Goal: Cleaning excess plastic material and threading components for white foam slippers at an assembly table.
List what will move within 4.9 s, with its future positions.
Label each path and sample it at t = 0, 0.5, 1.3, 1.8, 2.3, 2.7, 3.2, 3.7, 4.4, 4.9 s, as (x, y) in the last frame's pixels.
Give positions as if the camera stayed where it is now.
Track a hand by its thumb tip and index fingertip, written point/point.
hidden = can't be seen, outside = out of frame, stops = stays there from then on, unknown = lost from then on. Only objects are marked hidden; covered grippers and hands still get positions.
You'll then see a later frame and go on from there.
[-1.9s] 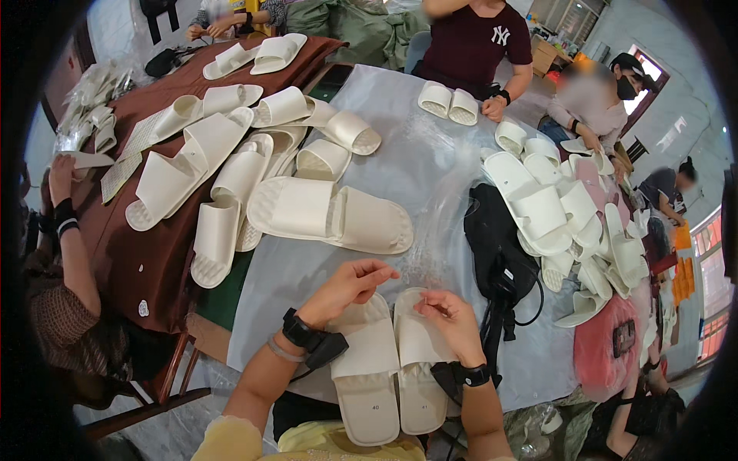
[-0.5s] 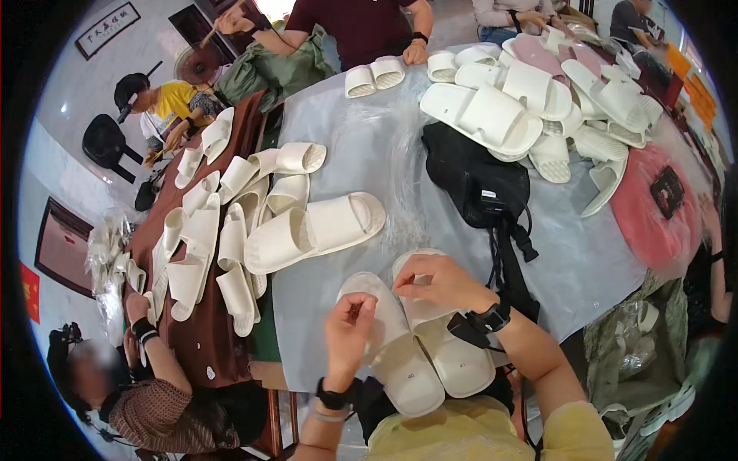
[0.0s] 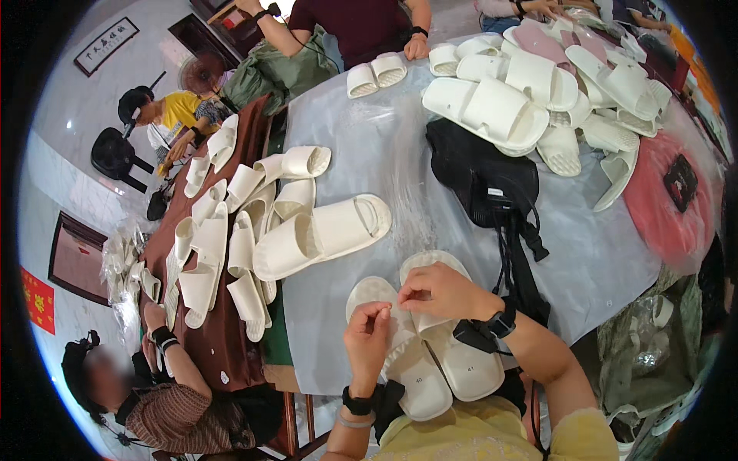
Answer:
thin clear plastic tie: (394, 303) (399, 312) (396, 305) (399, 306) (397, 303) (400, 309) (401, 313) (400, 317) stops
left hand: (385, 312)/(386, 310) (393, 319)/(392, 313) (376, 315)/(383, 309) (390, 320)/(389, 316) (388, 321)/(386, 312) (395, 322)/(392, 316) (395, 325)/(392, 319) stops
right hand: (406, 307)/(407, 302) (411, 312)/(405, 305) (409, 307)/(408, 300) (411, 304)/(409, 299) (411, 303)/(407, 297) (409, 310)/(409, 302) (411, 317)/(410, 309) stops

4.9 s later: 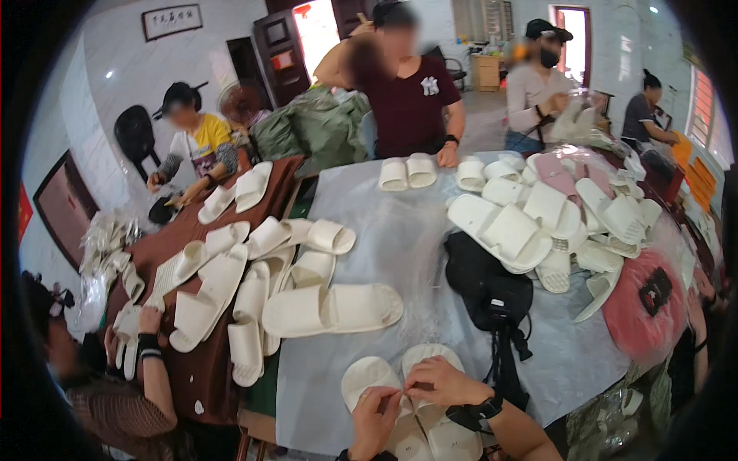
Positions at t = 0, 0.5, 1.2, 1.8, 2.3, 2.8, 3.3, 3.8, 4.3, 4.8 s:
left hand: (399, 395)/(395, 392) (396, 394)/(391, 392) (401, 397)/(398, 393) (407, 395)/(404, 389) (411, 387)/(407, 381) (414, 384)/(411, 380) (408, 384)/(406, 381) (390, 389)/(385, 390) (375, 387)/(372, 388) (391, 387)/(388, 391)
right hand: (410, 394)/(410, 388) (410, 393)/(410, 387) (409, 391)/(408, 385) (415, 393)/(418, 388) (425, 383)/(430, 383) (426, 379)/(426, 378) (419, 386)/(420, 381) (399, 383)/(399, 378) (391, 388)/(392, 384) (401, 388)/(402, 382)

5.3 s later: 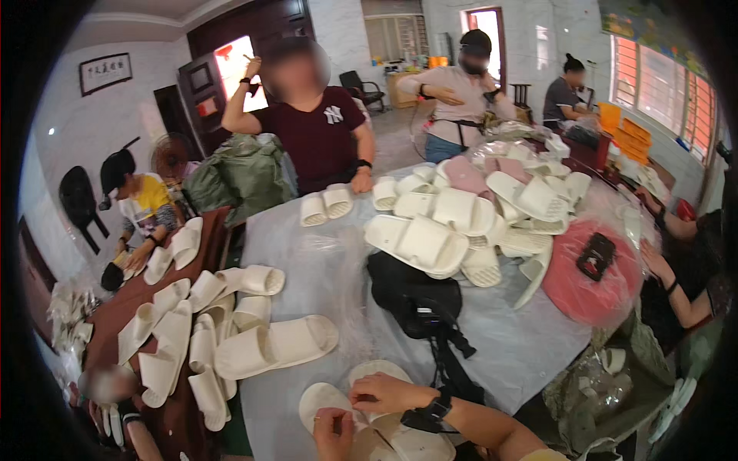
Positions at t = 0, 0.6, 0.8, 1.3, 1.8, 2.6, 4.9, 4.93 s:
left hand: (346, 415)/(342, 415) (345, 416)/(344, 416) (343, 415)/(342, 415) (348, 420)/(344, 418) (345, 414)/(342, 413) outside/(345, 456) (318, 430)/(314, 423) (318, 428)/(313, 421)
right hand: (359, 409)/(358, 402) (358, 409)/(358, 404) (358, 408)/(357, 403) (361, 410)/(361, 405) (358, 407)/(360, 401) (363, 399)/(363, 393) (500, 280)/(491, 314) (508, 334)/(498, 377)

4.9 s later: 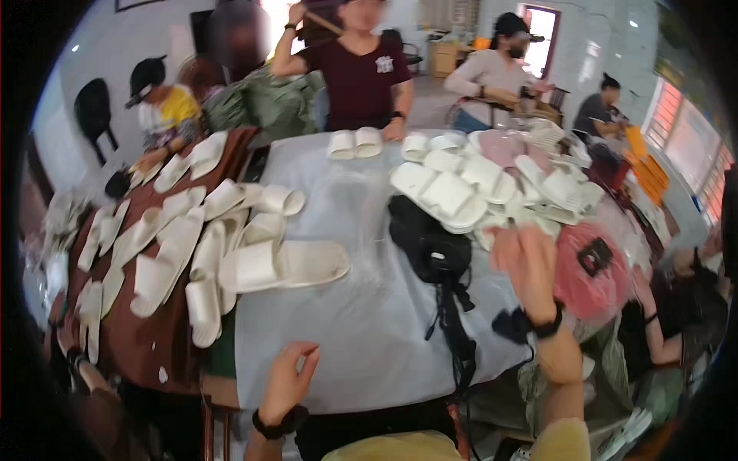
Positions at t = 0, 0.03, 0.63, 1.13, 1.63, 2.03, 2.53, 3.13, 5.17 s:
white foam slipper: (263, 266) (263, 266) (263, 266) (263, 266) (259, 264) (249, 299) (306, 358) (324, 373) (324, 373)
white foam slipper: (307, 263) (307, 263) (307, 263) (307, 263) (303, 263) (302, 290) (503, 332) (380, 365) (380, 365)
left hand: (314, 357)/(311, 349) (315, 354)/(311, 346) (320, 360)/(315, 350) (270, 278)/(237, 257) (267, 263)/(222, 247) (233, 322)/(181, 301) (299, 378)/(264, 332) (273, 376)/(255, 356) (355, 406)/(361, 392)
right hand: (526, 227)/(511, 258) (532, 265)/(513, 310) outside outside outside (396, 353)/(384, 325) (566, 312)/(562, 299) (329, 294)/(337, 285) (389, 364)/(382, 358)

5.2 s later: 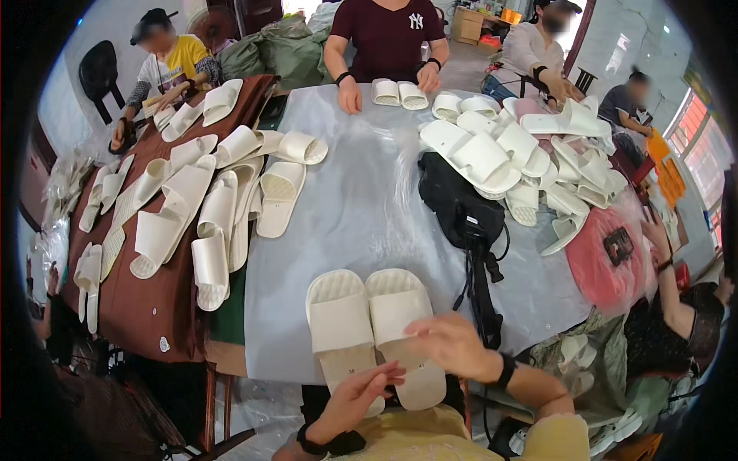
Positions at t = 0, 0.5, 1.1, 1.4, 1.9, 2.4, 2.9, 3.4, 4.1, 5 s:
thin clear plastic tie: hidden hidden hidden hidden hidden hidden (403, 397) (409, 402) (377, 309) (366, 280)
left hand: (381, 378)/(387, 361) (409, 335)/(421, 331) (418, 209)/(393, 184) (392, 196)/(387, 187) (397, 192)/(384, 168) (399, 370)/(419, 377) (343, 391)/(360, 386) (339, 400)/(358, 400) (361, 340)/(374, 338) (357, 315)/(359, 297)
right hand: (422, 333)/(415, 326) (422, 393)/(412, 386) (426, 383)/(425, 375) (459, 398)/(459, 397) (538, 359)/(535, 357) (424, 424)/(415, 419) (442, 398)/(438, 398) (458, 355)/(456, 357) (371, 274)/(374, 274) (391, 278)/(387, 275)

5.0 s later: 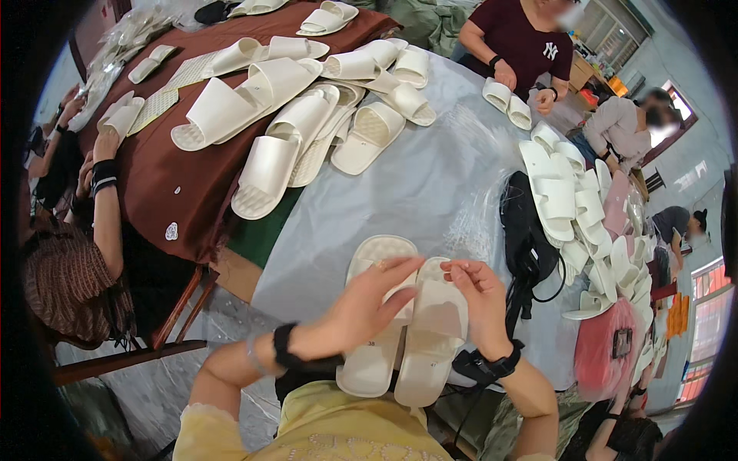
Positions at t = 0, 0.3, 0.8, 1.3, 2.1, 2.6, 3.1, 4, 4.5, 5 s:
thin clear plastic tie: (434, 263) (444, 284) hidden hidden (449, 244) (452, 241) (445, 252) (449, 253) stops
left hand: (413, 294)/(421, 276) (438, 272)/(438, 272) (434, 300)/(432, 300) (425, 299)/(428, 302) (446, 242)/(444, 238) (431, 233)/(433, 243) (434, 248)/(436, 251) (438, 253)/(445, 256) stops
right hand: (456, 271)/(451, 266) (469, 331)/(464, 324) (428, 327)/(426, 322) (421, 323)/(425, 323) (453, 253)/(452, 252) (465, 247)/(460, 248) (461, 255)/(458, 249) (459, 257)/(456, 253) (457, 258)/(454, 254) (459, 259)/(460, 256)

